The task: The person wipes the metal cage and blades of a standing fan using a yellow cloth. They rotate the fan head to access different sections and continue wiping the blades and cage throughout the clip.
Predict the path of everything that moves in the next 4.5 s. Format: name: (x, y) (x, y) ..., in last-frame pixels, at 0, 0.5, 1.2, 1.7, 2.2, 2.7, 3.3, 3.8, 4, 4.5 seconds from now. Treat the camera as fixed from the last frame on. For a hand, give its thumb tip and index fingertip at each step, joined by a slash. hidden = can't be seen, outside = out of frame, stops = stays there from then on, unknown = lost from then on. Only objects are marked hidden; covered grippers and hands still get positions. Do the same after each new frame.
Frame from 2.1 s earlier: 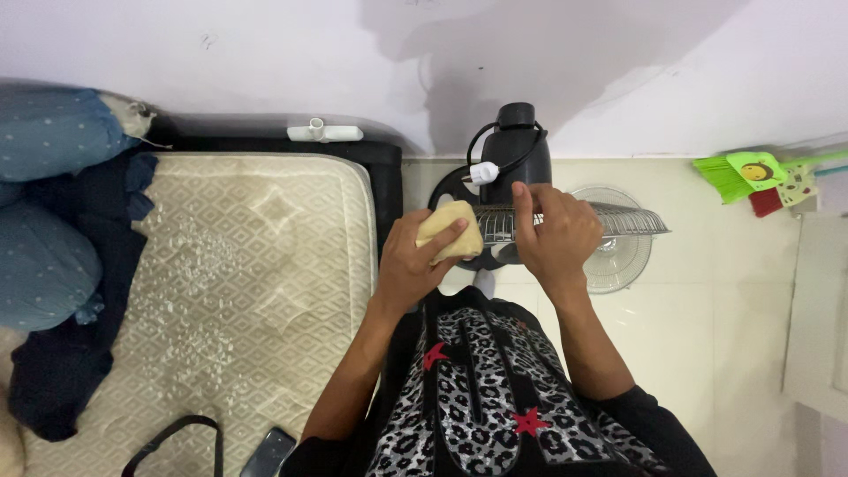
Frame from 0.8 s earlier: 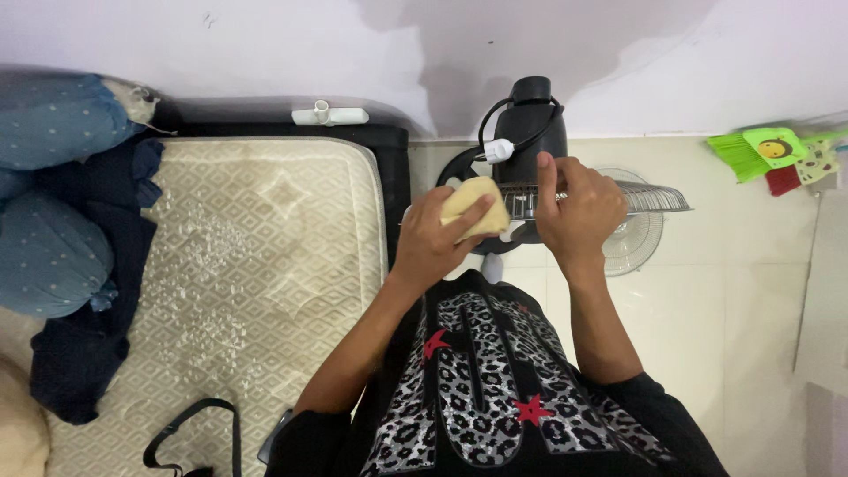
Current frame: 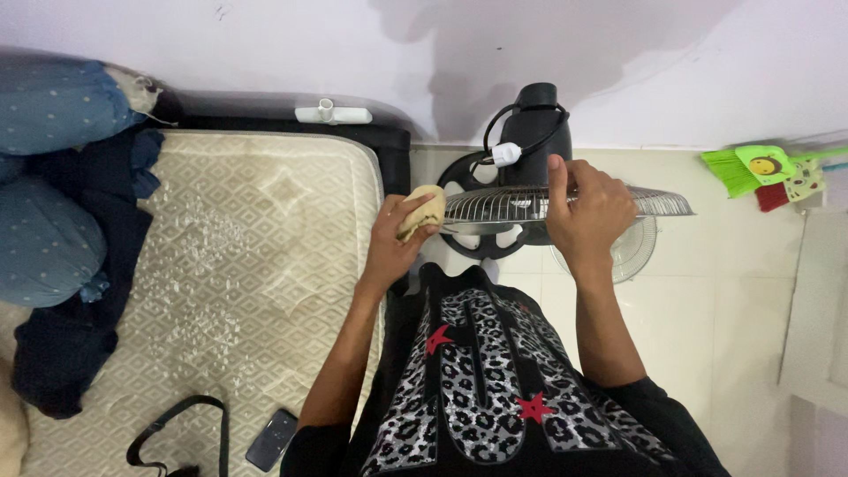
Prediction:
yellow cloth: (423, 211) (478, 191) (423, 208) (511, 200) (425, 212) (506, 201) (414, 214) (484, 212) (458, 213) (447, 207)
left hand: (439, 227)/(431, 193) (493, 208)/(499, 180) (437, 220)/(435, 194) (523, 232)/(532, 193) (440, 232)/(441, 200) (521, 230)/(525, 193) (428, 231)/(427, 202) (498, 243)/(502, 205) (473, 238)/(477, 202) (460, 231)/(462, 196)
right hand: (556, 156)/(559, 178) (555, 153)/(563, 177) (555, 157)/(563, 179) (571, 158)/(556, 178) (565, 162)/(555, 181) (566, 162)/(554, 183) (568, 162)/(561, 183) (540, 175)/(547, 192) (552, 167)/(557, 187) (535, 167)/(544, 186)

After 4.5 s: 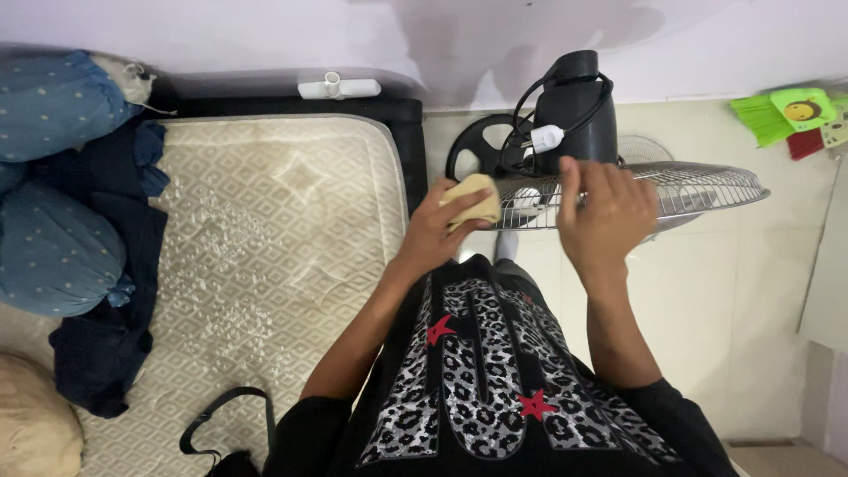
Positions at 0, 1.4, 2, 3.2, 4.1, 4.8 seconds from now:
yellow cloth: (472, 201) (455, 199) (460, 198) (583, 207) (652, 174) (628, 168)
black standing fan with metal cage: (575, 180) (575, 170) (589, 174) (828, 178) outside outside
left hand: (486, 226)/(487, 191) (474, 212)/(468, 181) (478, 213)/(474, 183) (595, 238)/(603, 196) (660, 215)/(670, 165) (637, 202)/(644, 158)
right hand: (568, 158)/(578, 177) (546, 147)/(553, 165) (567, 147)/(570, 162) (799, 253)/(799, 193) (690, 210)/(808, 199) (704, 226)/(754, 162)

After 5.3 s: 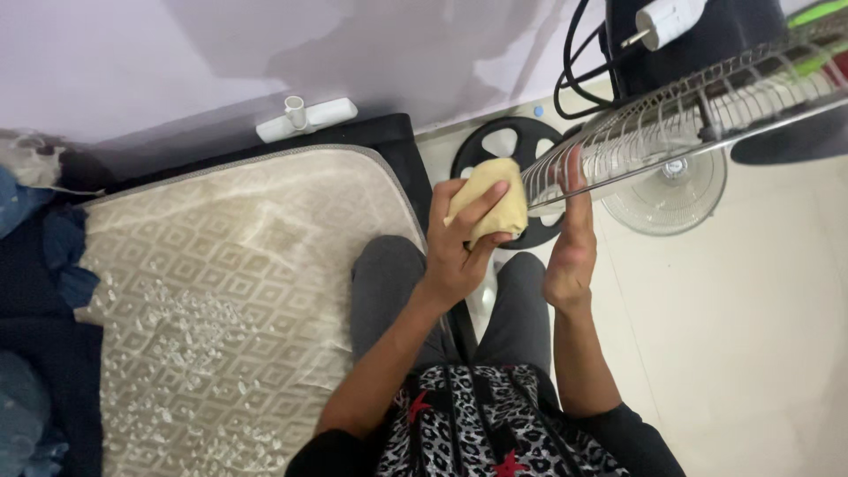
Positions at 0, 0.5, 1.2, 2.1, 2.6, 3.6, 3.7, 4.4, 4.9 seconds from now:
yellow cloth: (490, 200) (435, 205) (397, 195) (363, 214) (421, 195) (351, 228) (346, 233) (374, 217) (350, 229)
black standing fan with metal cage: (700, 103) (572, 137) (471, 156) (467, 170) (460, 171) (456, 180) stops
left hand: (514, 235)/(500, 187) (463, 231)/(445, 190) (420, 220)/(391, 181) (382, 230)/(355, 203) (433, 220)/(423, 187) (371, 239)/(345, 214) (369, 242)/(342, 219) (396, 234)/(370, 205) (376, 239)/(344, 214)
right hand: (575, 253)/(574, 162) (463, 255)/(458, 225) (497, 167)/(507, 137) (490, 173)/(498, 153) (479, 179)/(483, 160) (476, 182)/(485, 163) (474, 185)/(484, 164) (468, 188)/(479, 165) (466, 189)/(479, 165)

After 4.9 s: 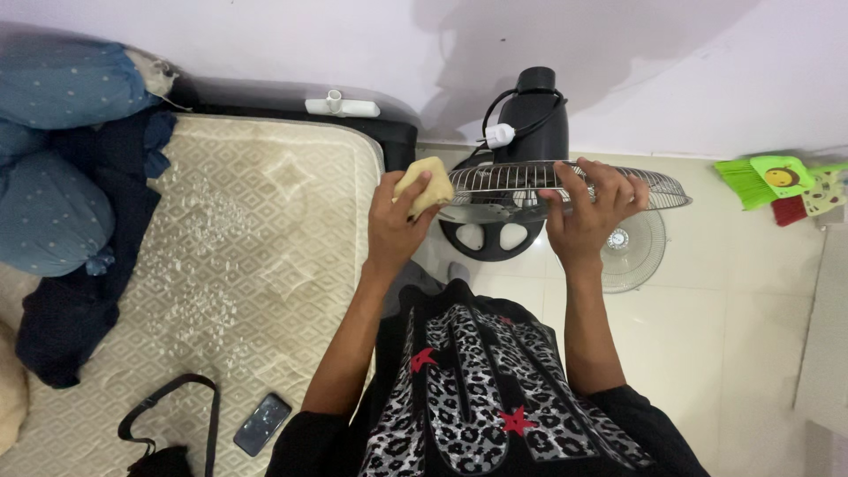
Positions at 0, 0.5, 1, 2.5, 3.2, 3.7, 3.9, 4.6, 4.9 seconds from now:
yellow cloth: (424, 187) (400, 194) (400, 198) (452, 181) (428, 196) (491, 208) (487, 211) (502, 217) (511, 234)
left hand: (440, 205)/(427, 170) (416, 207)/(402, 180) (421, 210)/(400, 182) (467, 202)/(457, 166) (441, 204)/(418, 172) (478, 227)/(479, 188) (490, 230)/(474, 189) (463, 207)/(460, 181) (483, 222)/(493, 194)
right hand: (541, 184)/(557, 167) (542, 184)/(558, 169) (545, 182)/(560, 169) (541, 182)/(559, 167) (543, 183)/(563, 160) (498, 226)/(521, 177) (503, 228)/(509, 190) (526, 228)/(528, 200) (522, 229)/(526, 205)

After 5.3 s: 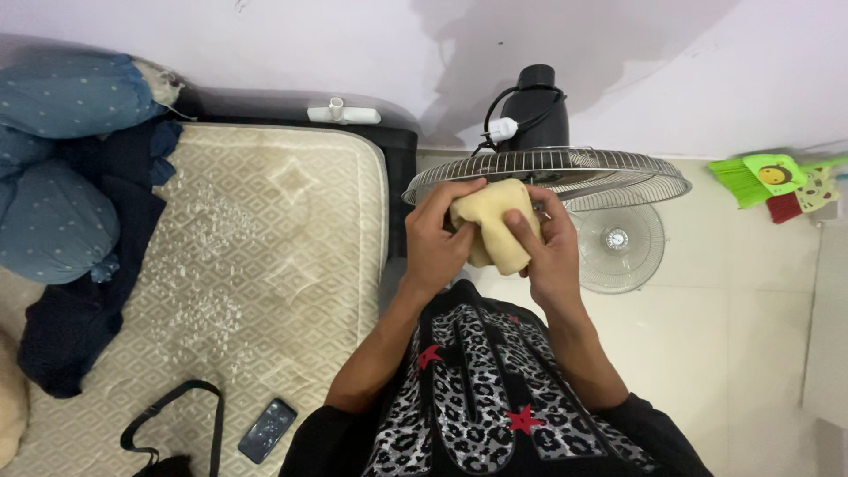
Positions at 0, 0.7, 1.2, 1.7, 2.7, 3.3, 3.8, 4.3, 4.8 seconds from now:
yellow cloth: (497, 224) (514, 227) (496, 250) (487, 223) (490, 239) (576, 211) (560, 194) (538, 215) (516, 225)
black standing fan with metal cage: (539, 162) (539, 162) (539, 162) (539, 162) (539, 162) (551, 169) (569, 184) (545, 189) (514, 195)
left hand: (475, 212)/(479, 182) (506, 267)/(482, 183) (493, 248)/(486, 196) (491, 227)/(466, 186) (489, 240)/(471, 203) (505, 232)/(484, 193) (517, 207)/(519, 178) (493, 206)/(495, 191) (472, 207)/(464, 197)
right hand: (519, 210)/(518, 190) (529, 195)/(548, 154) (521, 220)/(497, 199) (490, 234)/(494, 201) (492, 248)/(493, 207) (560, 222)/(583, 185) (575, 222)/(549, 172) (560, 237)/(523, 203) (548, 243)/(502, 214)

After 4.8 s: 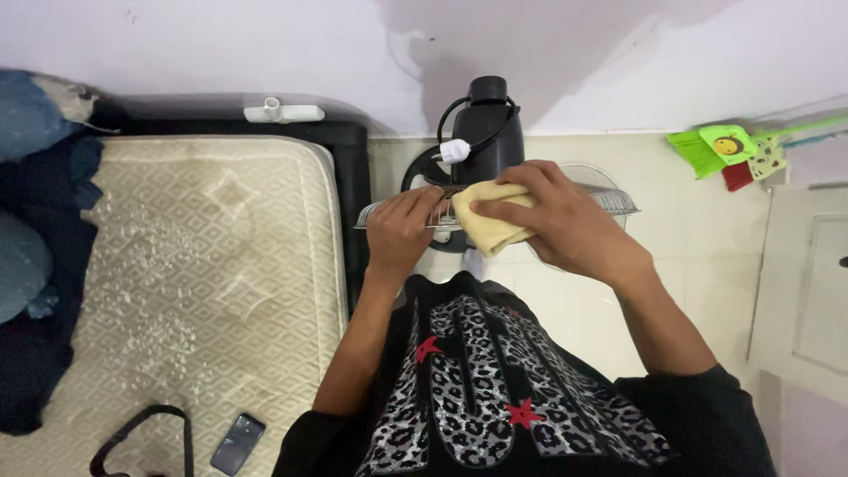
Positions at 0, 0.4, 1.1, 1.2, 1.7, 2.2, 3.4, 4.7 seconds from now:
yellow cloth: (493, 216) (528, 219) (494, 208) (507, 209) (540, 208) (472, 207) (465, 204) (464, 188)
black standing fan with metal cage: (488, 186) (469, 195) (472, 191) (473, 191) (463, 195) (453, 197) (429, 195) (429, 182)
left hand: (445, 200)/(437, 191) (432, 210)/(419, 192) (457, 225)/(445, 192) (460, 225)/(443, 194) (445, 232)/(426, 194) (439, 219)/(435, 196) (442, 232)/(416, 191) (440, 214)/(411, 178)
right hand: (525, 232)/(478, 206) (541, 242)/(508, 200) (520, 231)/(469, 200) (527, 234)/(484, 199) (528, 247)/(515, 194) (470, 236)/(456, 201) (461, 237)/(448, 202) (457, 219)/(447, 187)

